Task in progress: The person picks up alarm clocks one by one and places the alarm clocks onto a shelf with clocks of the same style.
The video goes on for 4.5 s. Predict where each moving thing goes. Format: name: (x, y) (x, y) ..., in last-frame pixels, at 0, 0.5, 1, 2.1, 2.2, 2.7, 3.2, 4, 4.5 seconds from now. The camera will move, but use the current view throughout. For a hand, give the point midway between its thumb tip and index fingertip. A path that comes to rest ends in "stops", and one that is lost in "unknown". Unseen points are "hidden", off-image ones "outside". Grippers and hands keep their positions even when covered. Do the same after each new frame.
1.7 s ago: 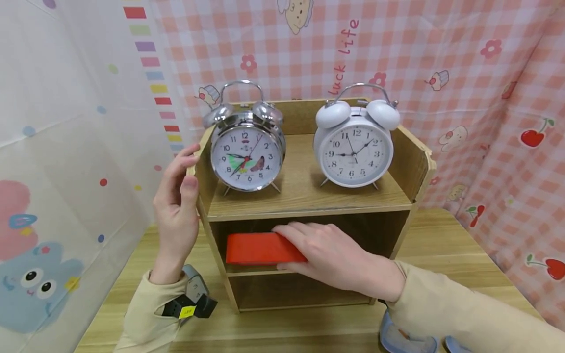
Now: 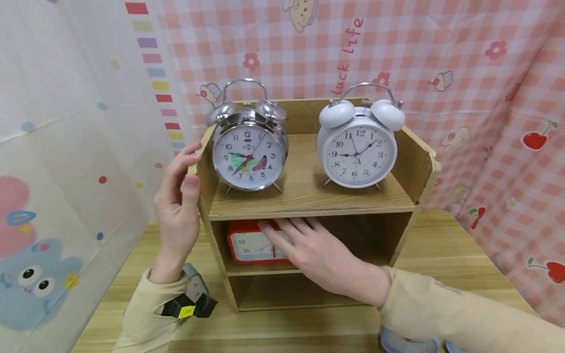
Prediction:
left hand: (202, 163) (202, 164) (202, 163) (202, 163) (202, 163) (202, 162) (192, 171) (180, 216) (156, 237)
right hand: (274, 229) (273, 224) (269, 224) (267, 226) (266, 226) (262, 255) (288, 267) (411, 175) (413, 158)

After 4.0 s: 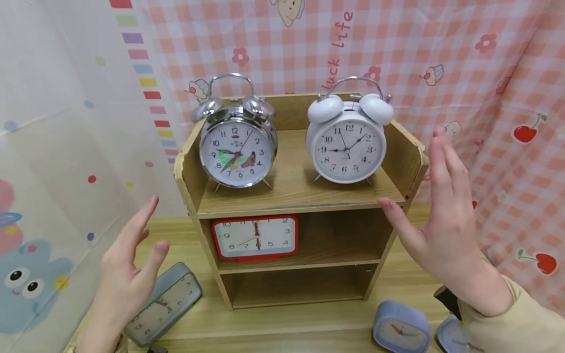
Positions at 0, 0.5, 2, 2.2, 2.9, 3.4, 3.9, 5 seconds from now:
gray-blue rectangular alarm clock: (163, 305) (163, 305) (163, 305) (185, 291) (188, 291) (195, 292) (212, 300) (260, 315)
left hand: (168, 215) (145, 237) (163, 282) (164, 283) (164, 285) (167, 292) (178, 307) (252, 317)
right hand: (399, 170) (403, 153) (402, 159) (401, 160) (400, 162) stops

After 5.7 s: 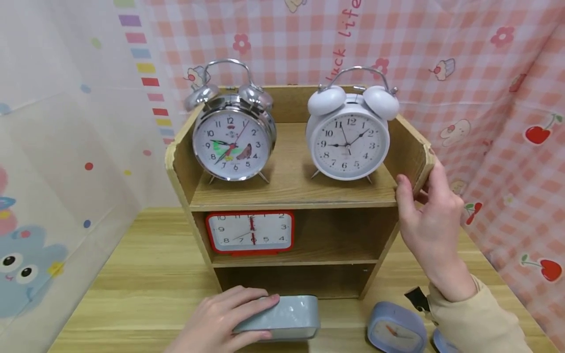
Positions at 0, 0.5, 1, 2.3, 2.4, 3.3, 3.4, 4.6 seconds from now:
gray-blue rectangular alarm clock: (276, 318) (299, 306) (332, 291) (358, 247) (357, 244) (352, 239) (353, 238) (346, 236)
left hand: (278, 310) (297, 301) (327, 286) (352, 245) (352, 242) (351, 233) (351, 233) (349, 223)

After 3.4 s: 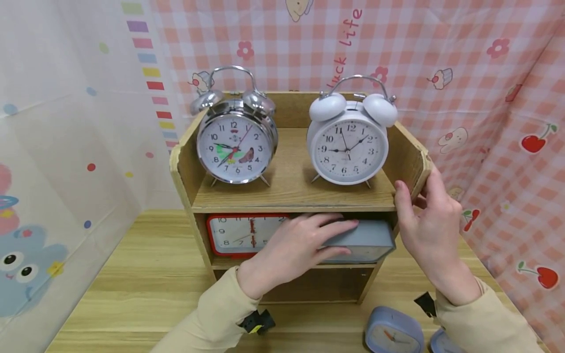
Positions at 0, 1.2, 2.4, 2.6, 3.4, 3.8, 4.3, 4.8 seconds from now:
gray-blue rectangular alarm clock: (351, 241) (345, 240) (342, 237) stops
left hand: (350, 236) (348, 226) (342, 222) (341, 222) (339, 222) (344, 228) (343, 255) (326, 270)

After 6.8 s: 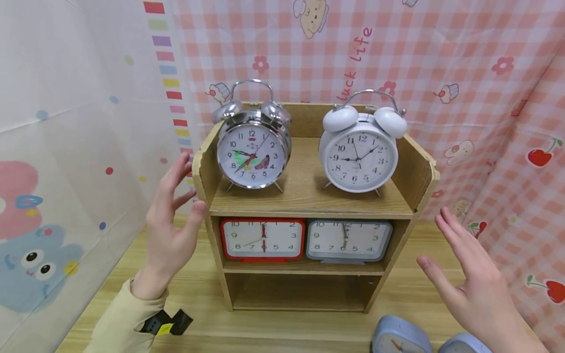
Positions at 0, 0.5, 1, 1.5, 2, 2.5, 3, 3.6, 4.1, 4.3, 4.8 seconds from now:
small light blue square alarm clock: (402, 338) (402, 338) (402, 338) (402, 338) (402, 338) (399, 336) (398, 337) (396, 338) (373, 335) (360, 333) (328, 334)
left hand: (199, 176) (203, 167) (203, 164) stops
right hand: (418, 233) (402, 270) (391, 291) (386, 304) (387, 313) (388, 321) (387, 322) (384, 322) (364, 320) (351, 318) (320, 320)

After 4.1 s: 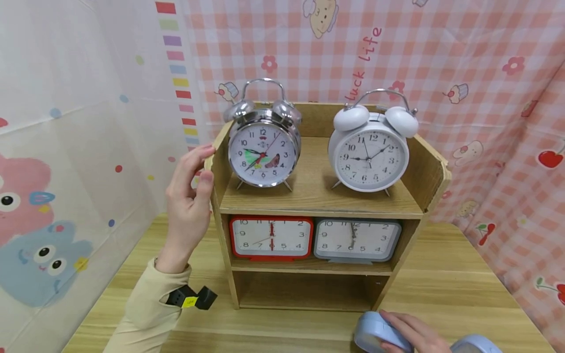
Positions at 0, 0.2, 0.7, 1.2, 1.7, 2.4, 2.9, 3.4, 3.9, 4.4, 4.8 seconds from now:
small light blue square alarm clock: (382, 334) (369, 332) (338, 332) (314, 329) (294, 315) (274, 299) (270, 293) stops
right hand: (371, 320) (358, 318) (327, 320) (303, 317) (283, 305) (265, 294) (262, 288) (261, 286) (262, 285) (266, 283) (269, 280)

